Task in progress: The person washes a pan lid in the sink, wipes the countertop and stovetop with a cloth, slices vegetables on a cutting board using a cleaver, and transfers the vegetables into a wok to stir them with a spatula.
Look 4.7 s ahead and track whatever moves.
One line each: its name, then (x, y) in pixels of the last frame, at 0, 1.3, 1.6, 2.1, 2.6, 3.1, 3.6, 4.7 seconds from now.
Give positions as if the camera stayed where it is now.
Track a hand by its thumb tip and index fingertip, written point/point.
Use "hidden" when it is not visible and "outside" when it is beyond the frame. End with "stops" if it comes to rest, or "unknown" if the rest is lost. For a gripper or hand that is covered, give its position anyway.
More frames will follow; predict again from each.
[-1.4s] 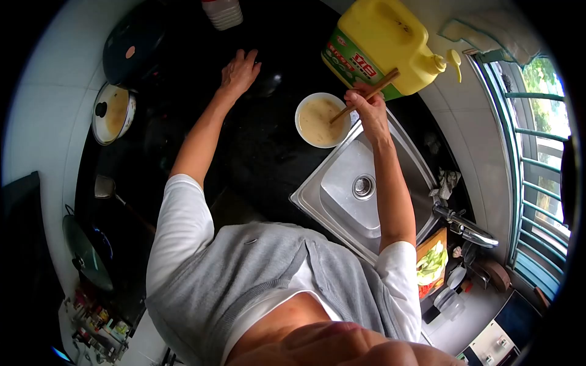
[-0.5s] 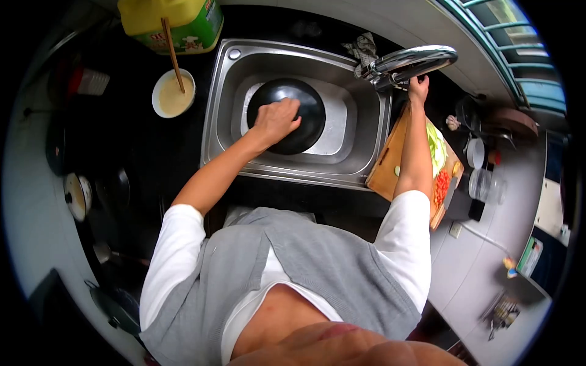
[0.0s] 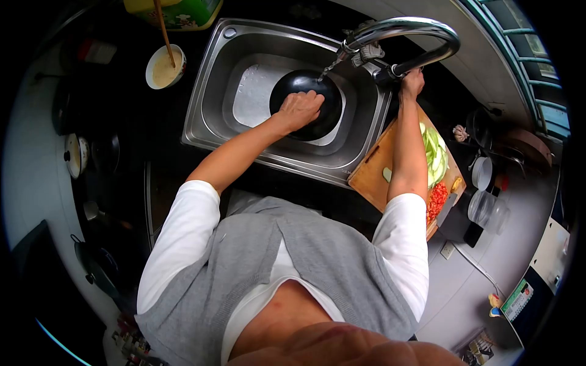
black pan lid: (306, 105) (293, 94) (293, 95) (293, 96) (292, 93) (291, 91) (320, 94) (319, 130)
grey dishcloth: (368, 50) (334, 106) (327, 111) (283, 83) (329, 102) (317, 123) (330, 129) (330, 129)
left hand: (319, 110)/(316, 102) (302, 97)/(296, 89) (282, 85)/(272, 82) (270, 89)/(276, 93) (268, 86)/(274, 88) (275, 78)/(277, 82) (322, 84)/(319, 84) (310, 182)/(311, 175)
right hand: (416, 66)/(407, 67) (335, 104)/(339, 100) (328, 107)/(333, 103) (283, 85)/(282, 77) (321, 91)/(325, 90) (308, 124)/(309, 121) (386, 102)/(385, 99) (336, 114)/(317, 107)

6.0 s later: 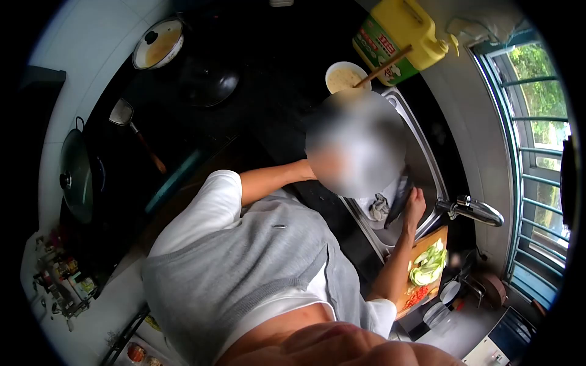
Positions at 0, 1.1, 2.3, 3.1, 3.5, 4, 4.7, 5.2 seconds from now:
black pan lid: (355, 145) outside outside outside hidden hidden hidden outside
left hand: (349, 170)/(353, 169) (329, 347)/(328, 347) outside outside outside outside (248, 363)/(245, 362) outside
right hand: (417, 188)/(411, 196) outside outside outside outside (225, 354)/(216, 352) (285, 327)/(286, 321) (260, 341)/(266, 343)

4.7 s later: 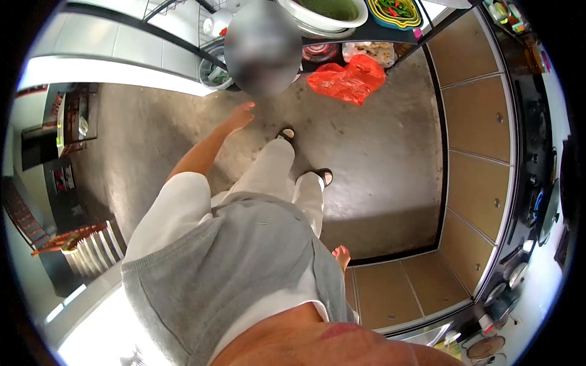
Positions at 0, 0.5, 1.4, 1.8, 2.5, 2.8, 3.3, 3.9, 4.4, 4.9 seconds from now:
left hand: (253, 118)/(254, 110) (273, 75)/(272, 80) (411, 180)/(425, 183) (463, 188)/(466, 185) (511, 228)/(507, 221) (557, 225)/(553, 220) (549, 231)/(553, 229) (548, 239)/(549, 240) (555, 228)/(558, 225) (555, 223)/(557, 219)
right hand: (340, 246)/(341, 244) (341, 212)/(333, 219) (413, 353)/(407, 349) (451, 288)/(454, 288) (453, 270)/(450, 270) (457, 286)/(455, 284) (469, 287)/(466, 286) (483, 281)/(481, 279) (491, 287)/(490, 286) (488, 283)/(486, 282)

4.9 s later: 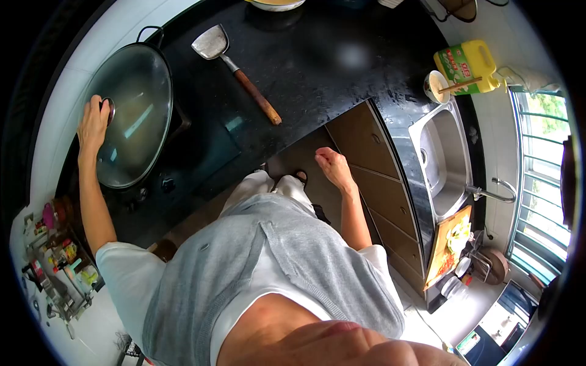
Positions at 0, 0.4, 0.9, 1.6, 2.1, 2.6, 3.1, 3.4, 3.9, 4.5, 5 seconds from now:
grey dishcloth: hidden hidden hidden hidden (428, 187) (428, 187) (423, 184) (434, 175) (445, 163) (457, 177) (468, 182)
large glass wok lid: (128, 115) (125, 120) (95, 126) (129, 117) (124, 113) stops
left hand: (107, 101)/(101, 100) (103, 104)/(96, 103) (59, 108)/(65, 115) (107, 102)/(101, 103) (127, 106)/(118, 82) (352, 143)/(352, 129) (404, 154)/(408, 146) (426, 148)/(428, 143) (442, 153)/(439, 157) (461, 184)/(462, 181) (450, 181)/(448, 174)
right hand: (320, 157)/(320, 153) (312, 158)/(313, 155) (320, 168)/(321, 166) (320, 160)/(320, 156) (355, 97)/(374, 86) (432, 155)/(431, 158) (428, 188)/(433, 181) (439, 177)/(441, 181) (457, 165)/(455, 167) (463, 171)/(466, 168) (452, 160)/(449, 161)

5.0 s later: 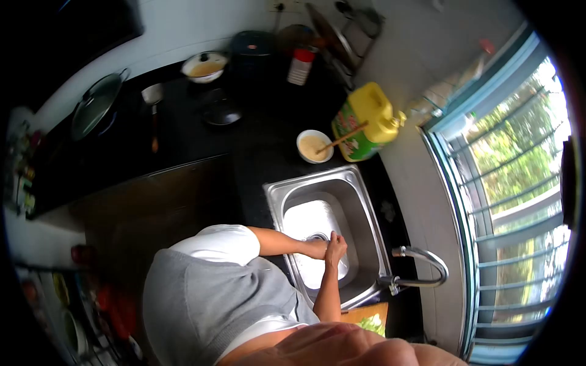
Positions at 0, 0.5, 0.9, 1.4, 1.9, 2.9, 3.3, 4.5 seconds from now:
grey dishcloth: (338, 248) (347, 249) (339, 249) (333, 247) (328, 246) (339, 247) (414, 315) (400, 295)
left hand: (333, 259)/(333, 253) (352, 239)/(354, 254) (345, 256)/(339, 253) (333, 250)/(332, 246) (328, 253)/(328, 242) (338, 253)/(340, 249) (352, 269)/(353, 270) (381, 224)/(389, 215)
right hand: (335, 232)/(334, 236) (372, 243)/(372, 218) (350, 226)/(352, 227) (343, 227)/(340, 229) (344, 235)/(340, 236) (349, 253)/(346, 253) (430, 327)/(430, 326) (404, 303)/(409, 299)

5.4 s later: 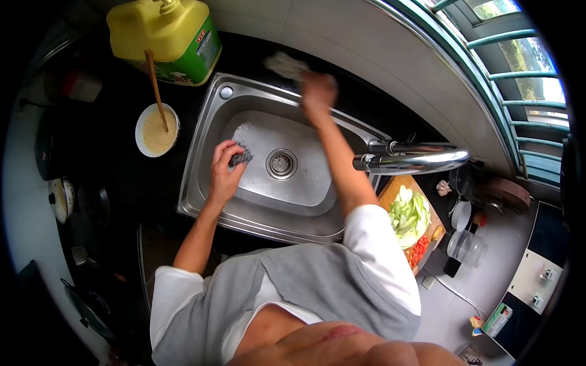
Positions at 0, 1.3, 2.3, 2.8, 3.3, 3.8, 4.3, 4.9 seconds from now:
grey dishcloth: (288, 67) (374, 168) (220, 101) (245, 230) (129, 182) (129, 160) (169, 212) (99, 150)
steel wool scrubber: (240, 157) (288, 72) stops
white bowl of beaten egg: (157, 130) (157, 130) (157, 130) (157, 130) (157, 130) (157, 130) (161, 134) (134, 140)
wooden chopsticks: (157, 91) (157, 91) (157, 91) (157, 91) (157, 91) (157, 91) (152, 97) (138, 104)
left hand: (243, 163)/(242, 151) (259, 199)/(261, 187) (169, 242)/(168, 234) (138, 218)/(139, 211) (133, 232)/(134, 226) (108, 207)/(108, 196) (154, 109)/(149, 90) (88, 148)/(91, 141)
right hand: (307, 84)/(307, 75) (370, 179)/(370, 171) (209, 110)/(210, 104) (253, 245)/(245, 241) (135, 205)/(126, 195) (138, 187)/(130, 174) (180, 225)/(175, 223) (151, 205)/(152, 195)

